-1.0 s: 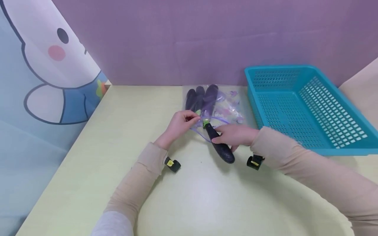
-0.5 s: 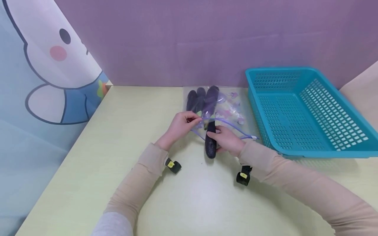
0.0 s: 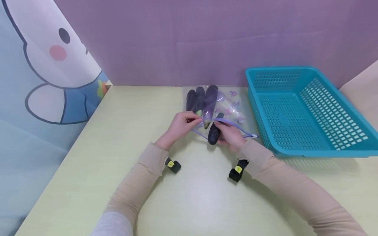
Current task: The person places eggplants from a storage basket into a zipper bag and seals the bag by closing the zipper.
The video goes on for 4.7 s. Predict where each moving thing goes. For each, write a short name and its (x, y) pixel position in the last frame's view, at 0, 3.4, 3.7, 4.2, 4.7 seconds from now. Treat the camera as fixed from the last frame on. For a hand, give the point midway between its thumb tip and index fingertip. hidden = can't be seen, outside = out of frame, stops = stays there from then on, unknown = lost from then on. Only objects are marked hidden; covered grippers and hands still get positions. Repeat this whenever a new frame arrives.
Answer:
dark purple eggplant: (216, 130) hidden (223, 104) stops
left hand: (201, 121) (200, 120) (199, 119) (197, 117) (194, 116)

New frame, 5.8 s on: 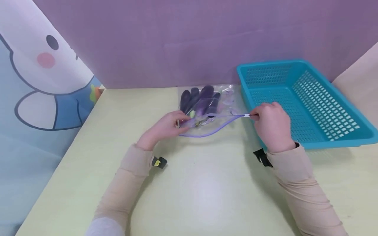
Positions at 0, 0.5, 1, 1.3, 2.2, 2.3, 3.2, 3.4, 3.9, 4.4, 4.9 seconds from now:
left hand: (190, 123) (237, 113) (246, 116) (245, 117) (244, 121) (244, 121) (240, 122) (239, 121) (236, 121) (231, 122) (229, 122)

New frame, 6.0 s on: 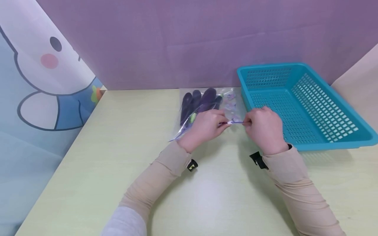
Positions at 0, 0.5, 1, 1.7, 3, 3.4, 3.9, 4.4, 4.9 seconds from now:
left hand: (229, 124) (221, 126) (215, 125) (210, 127) (201, 129) (200, 129) (197, 131) (195, 131) (191, 132)
right hand: (246, 122) (248, 122) (249, 122) (250, 123) (251, 125) stops

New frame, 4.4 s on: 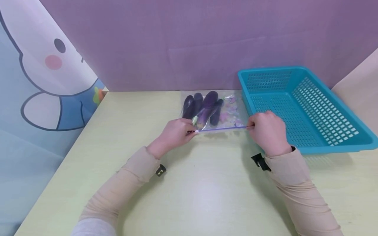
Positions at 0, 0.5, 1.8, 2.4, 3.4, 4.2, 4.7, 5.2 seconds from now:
left hand: (196, 133) (192, 134) (184, 133) (181, 133) (176, 133) (171, 132) (170, 132) (170, 136)
right hand: (253, 128) (254, 128) (255, 128) (254, 127) (253, 127) (254, 128) (253, 128) (247, 135)

